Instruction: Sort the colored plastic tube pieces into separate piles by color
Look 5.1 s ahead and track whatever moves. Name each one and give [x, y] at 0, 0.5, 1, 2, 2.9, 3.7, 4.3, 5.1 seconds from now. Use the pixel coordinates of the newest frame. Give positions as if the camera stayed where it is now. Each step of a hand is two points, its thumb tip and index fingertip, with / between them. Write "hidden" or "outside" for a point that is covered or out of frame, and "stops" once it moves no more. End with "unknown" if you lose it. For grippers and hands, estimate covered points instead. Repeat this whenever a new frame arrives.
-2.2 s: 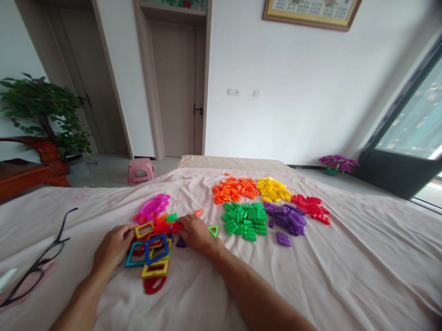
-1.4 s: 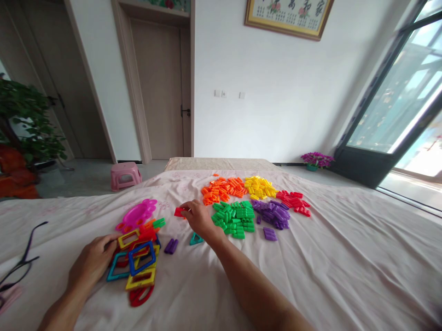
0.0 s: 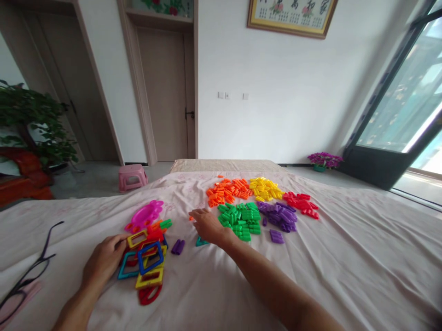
green tube block: [166, 224] [166, 224] [166, 224] [176, 216] [194, 215] hidden hidden hidden
red tube block: [155, 234] [155, 234] [155, 234] [155, 234] [155, 234] [155, 234] [159, 235] [175, 223]
left hand: [125, 239]/[130, 237] [124, 239]/[130, 237] [130, 237]/[134, 234] [140, 237]/[145, 234] stops
right hand: [198, 224]/[190, 217] [197, 218]/[194, 217] [209, 202]/[208, 197] [181, 227]/[173, 216] [193, 219]/[192, 213] [209, 206]/[205, 206] [167, 238]/[159, 229] [184, 220]/[179, 217]

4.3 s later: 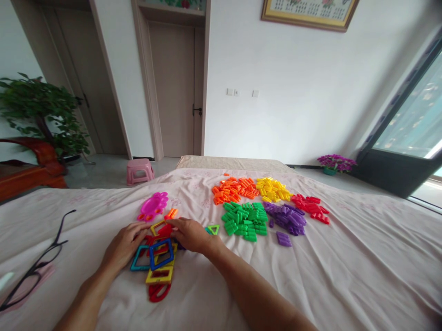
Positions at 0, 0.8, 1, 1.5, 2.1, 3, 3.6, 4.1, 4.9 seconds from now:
red tube block: [166, 231] [182, 219] [184, 220] [183, 225] [186, 220] [193, 217] [211, 199] [220, 194] hidden
right hand: [173, 233]/[165, 224] [190, 217]/[185, 213] [192, 218]/[188, 215] [188, 225]/[185, 223] [188, 221]/[186, 221] [194, 217]/[191, 216] [210, 203]/[208, 201] [218, 197]/[218, 196] unknown

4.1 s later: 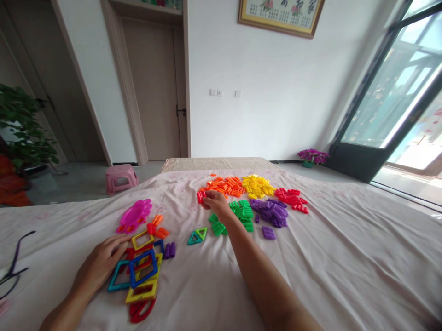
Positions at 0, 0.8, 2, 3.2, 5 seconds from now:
orange tube block: [162, 233] [162, 233] [162, 233] [162, 233] [204, 190]

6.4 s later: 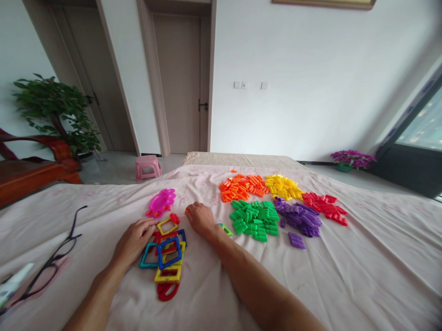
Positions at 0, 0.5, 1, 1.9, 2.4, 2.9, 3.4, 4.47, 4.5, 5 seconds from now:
red tube block: [175, 219] [175, 219] [173, 219] [174, 220] [184, 213] [182, 214] [183, 212] [209, 183] [212, 182] [258, 191]
right hand: [186, 213]/[187, 214] [220, 193]/[218, 184] [175, 227]/[170, 216] [172, 229]/[170, 226] [185, 216]/[181, 211] [183, 216]/[180, 212] [186, 215]/[180, 210] [212, 182]/[210, 183] [214, 181]/[212, 182] [262, 193]/[260, 189]

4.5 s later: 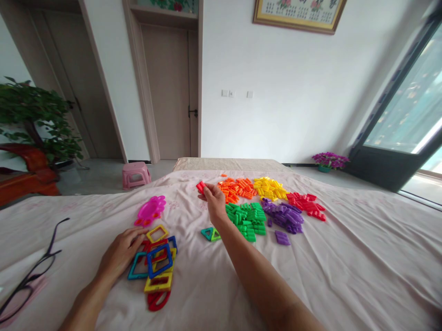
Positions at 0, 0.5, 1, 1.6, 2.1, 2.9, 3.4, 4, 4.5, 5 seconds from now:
red tube block: [201, 187] [245, 193] [306, 199] hidden hidden hidden hidden hidden hidden hidden
pink round plastic toy: [151, 211] [151, 211] [151, 211] [151, 211] [151, 211] [178, 207] [179, 207] [190, 211] stops
joined teal and green triangle tiles: [211, 234] [211, 234] [211, 234] [211, 234] [207, 234] [201, 234] [197, 241] [195, 243] stops
left hand: [143, 235]/[148, 231] [142, 235]/[146, 232] [143, 236]/[146, 232] [145, 235]/[151, 231] [137, 229]/[141, 221] [162, 216]/[166, 210] [171, 214]/[172, 210] [155, 229]/[156, 222] [143, 234]/[148, 228] unknown
right hand: [203, 185]/[202, 186] [248, 194]/[247, 191] [304, 197]/[304, 193] [175, 278]/[173, 239] [196, 241]/[192, 229] [204, 238]/[196, 224] [202, 238]/[193, 228] [198, 243]/[189, 232] [196, 235]/[193, 234] [194, 238]/[194, 241]

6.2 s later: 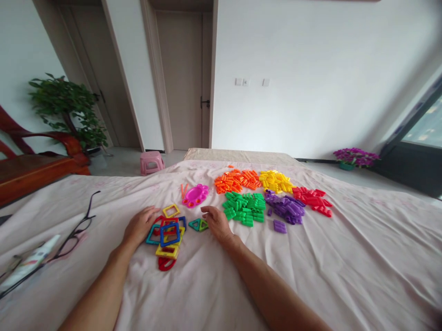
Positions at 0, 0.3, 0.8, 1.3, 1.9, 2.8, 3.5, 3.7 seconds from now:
pink round plastic toy: [196, 195] [196, 195] [196, 195] [196, 195] [196, 195] [175, 191] [154, 195] [154, 195]
joined teal and green triangle tiles: [199, 224] [196, 237] stops
yellow square magnetic tile: [171, 211] [171, 211] [171, 211] [171, 211] [171, 211] [159, 216] [143, 218] hidden
left hand: [156, 214]/[159, 211] [160, 215]/[164, 211] [163, 216]/[168, 214] [165, 215]/[169, 218] [184, 207]/[186, 199] [171, 202]/[173, 197] [179, 221]/[181, 220] [177, 219]/[178, 218]
right hand: [207, 217]/[200, 211] [201, 219]/[194, 216] [201, 222]/[193, 220] [200, 222]/[192, 221] [210, 215]/[204, 209] [209, 215]/[201, 212] stops

